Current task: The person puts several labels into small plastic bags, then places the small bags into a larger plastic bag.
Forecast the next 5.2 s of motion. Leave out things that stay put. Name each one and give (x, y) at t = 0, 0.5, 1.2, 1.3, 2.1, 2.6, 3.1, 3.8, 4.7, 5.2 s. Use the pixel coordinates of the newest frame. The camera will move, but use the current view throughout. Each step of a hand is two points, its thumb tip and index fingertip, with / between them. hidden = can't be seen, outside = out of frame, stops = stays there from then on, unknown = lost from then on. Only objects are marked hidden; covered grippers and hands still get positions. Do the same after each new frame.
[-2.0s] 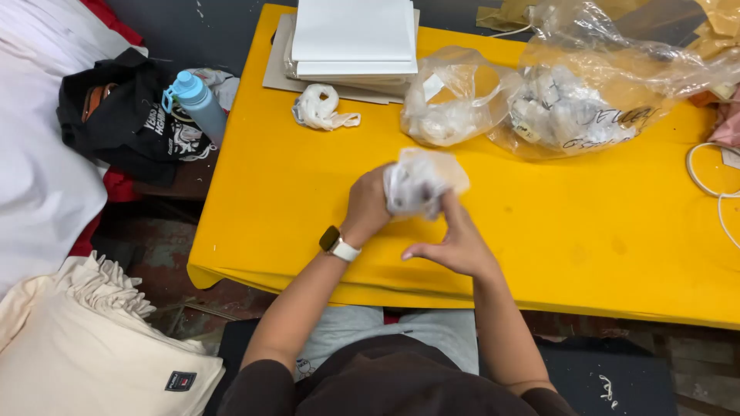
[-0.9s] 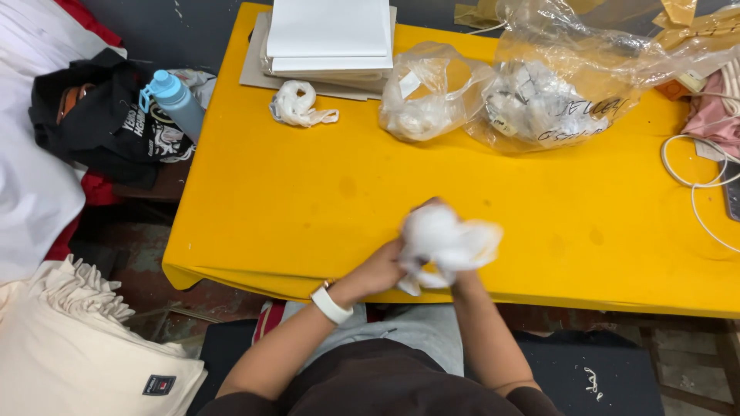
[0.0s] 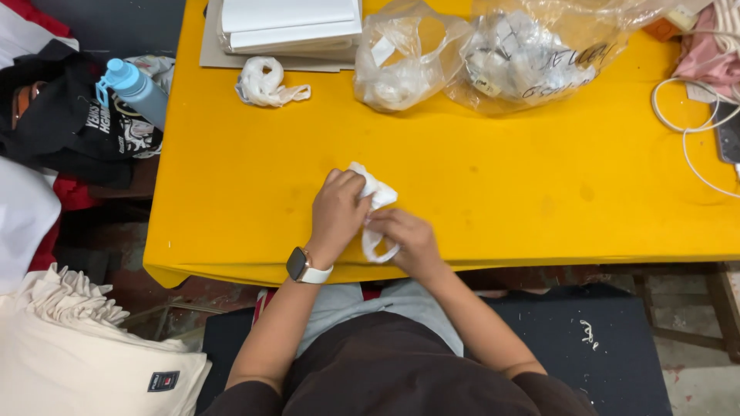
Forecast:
small white plastic bag: (375, 202) (386, 227) (368, 196) (362, 189) (330, 80) (321, 86) (332, 95) stops
small white plastic bag: (266, 83) (266, 83) (266, 83) (266, 83) (262, 73) (279, 118) (330, 182) (352, 219) (360, 198) (375, 176)
left hand: (370, 198)/(363, 196) (378, 248)/(369, 238) (354, 207)/(355, 201) (348, 200)/(353, 194) (277, 105)/(265, 64) (258, 102)/(286, 109) (305, 159)/(315, 170) (356, 171)/(350, 176) (352, 227)/(331, 189) (344, 172)/(352, 150)
right hand: (375, 228)/(363, 229) (389, 231)/(388, 219) (372, 200)/(374, 193) (369, 190)/(373, 190) (342, 75)/(344, 60) (324, 96)/(320, 79) (388, 175)/(382, 166) (366, 229)/(386, 130) (395, 185)/(394, 187) (425, 182)/(400, 177)

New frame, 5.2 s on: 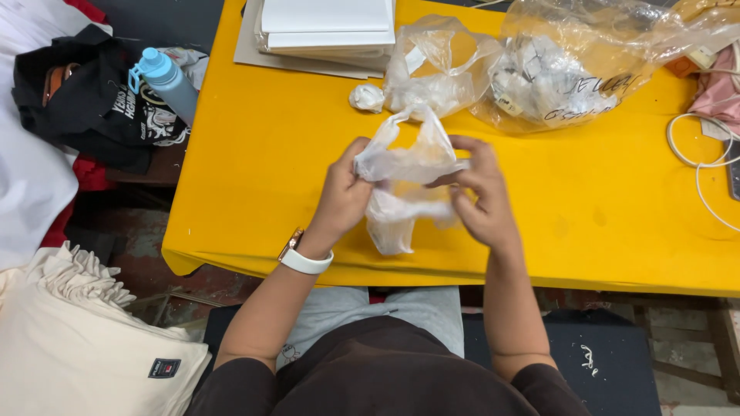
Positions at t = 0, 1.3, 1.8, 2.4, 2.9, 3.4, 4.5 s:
small white plastic bag: (405, 179) (368, 174) (351, 160) stops
stack of black-and-white labels: hidden (389, 195) (412, 171) (382, 216) (386, 211) (384, 208) (389, 197)
left hand: (373, 174)/(384, 153) (381, 219)/(362, 177) (400, 194)/(384, 186) (385, 184)/(393, 200) (381, 207)/(376, 215) (392, 212)/(377, 204) (390, 207)/(374, 200)
right hand: (454, 189)/(429, 182) (390, 208)/(392, 187) (412, 179)/(429, 170) (379, 231)/(393, 221) (375, 235)/(396, 222) (372, 237)/(387, 197) (397, 196)/(401, 174)

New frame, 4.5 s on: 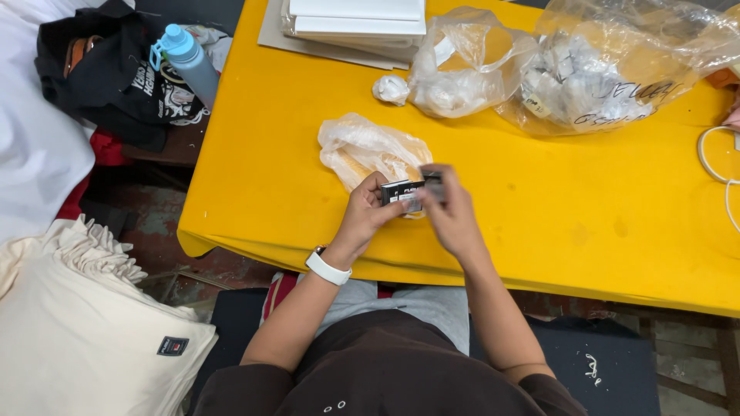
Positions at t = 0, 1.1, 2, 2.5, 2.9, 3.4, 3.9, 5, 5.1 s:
right hand: (418, 192)/(423, 170) (410, 190)/(410, 187) (425, 192)/(420, 181) (457, 183)/(448, 172) (458, 179)/(447, 164) (423, 195)/(428, 171) (440, 181)/(434, 172) (461, 172)/(458, 159) (454, 174)/(448, 161)

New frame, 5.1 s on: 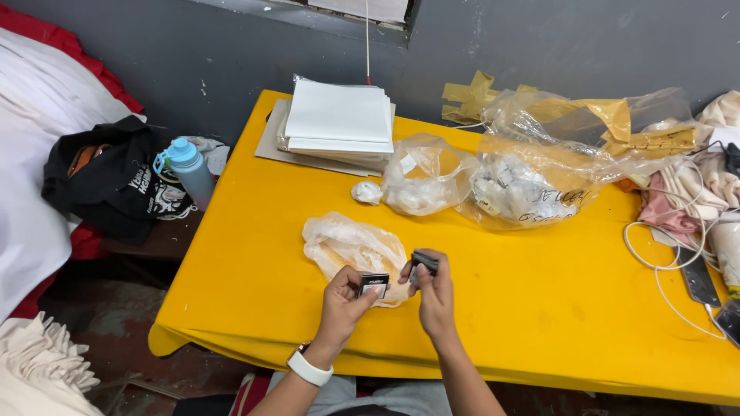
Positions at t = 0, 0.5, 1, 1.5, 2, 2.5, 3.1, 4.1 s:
small white plastic bag: (354, 251) (354, 251) (354, 251) (353, 253) (397, 266) (401, 274) (435, 251) (425, 266)
stack of black-and-white labels: (373, 285) (385, 278) (373, 285) (367, 260) (387, 277) hidden hidden hidden
left hand: (379, 288)/(360, 292) (380, 291)/(365, 287) (378, 288)/(363, 289) (336, 251)/(341, 237) (352, 262)/(360, 238) (416, 303)/(411, 259) (391, 308)/(360, 238) (366, 271)/(369, 265)
right hand: (422, 266)/(416, 255) (398, 274)/(395, 260) (432, 258)/(429, 245) (363, 269)/(358, 254) (405, 289)/(419, 264) (408, 293)/(417, 263) (401, 275)/(412, 241) (426, 274)/(428, 258)

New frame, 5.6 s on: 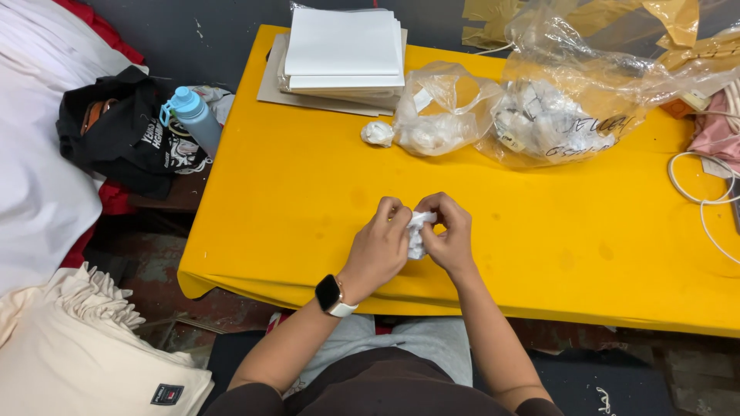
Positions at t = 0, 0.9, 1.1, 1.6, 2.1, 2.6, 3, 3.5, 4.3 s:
small white plastic bag: (419, 231) (339, 117) stops
small white plastic bag: hidden hidden hidden (430, 132) (454, 126) (454, 203) (407, 217) (367, 255) (389, 227)
stack of black-and-white labels: hidden hidden hidden hidden hidden hidden (356, 228) (323, 221) (358, 224)
medium translucent plastic bag: (444, 110) (439, 105) (442, 113) (445, 112) (428, 125) (443, 122) stops
left hand: (399, 229)/(408, 225) (331, 122)/(324, 98) (331, 114)/(323, 88) (407, 149)/(412, 150) (382, 168)/(386, 163) (421, 230)/(418, 208) (351, 219)/(357, 200) (319, 204)/(315, 194) (400, 252)/(406, 239)
right hand: (424, 220)/(419, 213) (433, 154)/(419, 152) (457, 125)/(447, 118) (433, 158)/(426, 135) (474, 127)/(476, 116) (474, 199)/(484, 176) (481, 207)/(512, 191) (480, 214)/(482, 210) (389, 242)/(379, 222)

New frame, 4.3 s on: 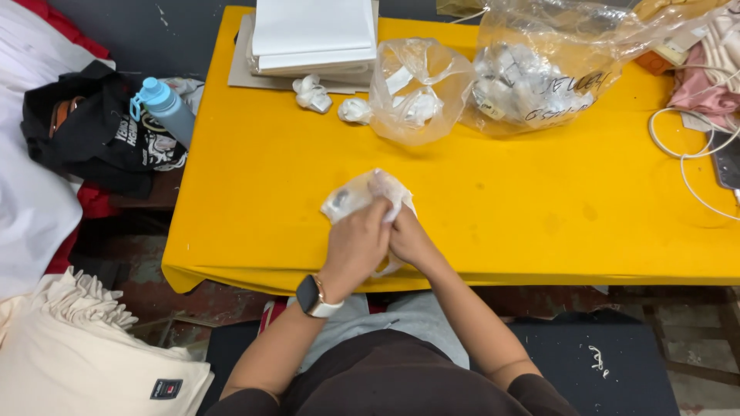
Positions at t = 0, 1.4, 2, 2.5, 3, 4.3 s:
small white plastic bag: (370, 199) (351, 193) (348, 219) stops
stack of black-and-white labels: (340, 200) (417, 190) (399, 205) (384, 204) (375, 199) (432, 195)
left hand: (384, 224)/(389, 211) (295, 188)/(298, 186) (396, 198)/(393, 202) (390, 210)/(382, 198) (386, 209)/(375, 192) (367, 190)/(374, 176)
right hand: (374, 217)/(362, 198) (419, 198)/(420, 179) (397, 204)/(393, 181) (422, 179)/(418, 175) (430, 178)/(418, 165) (434, 188)/(439, 185)

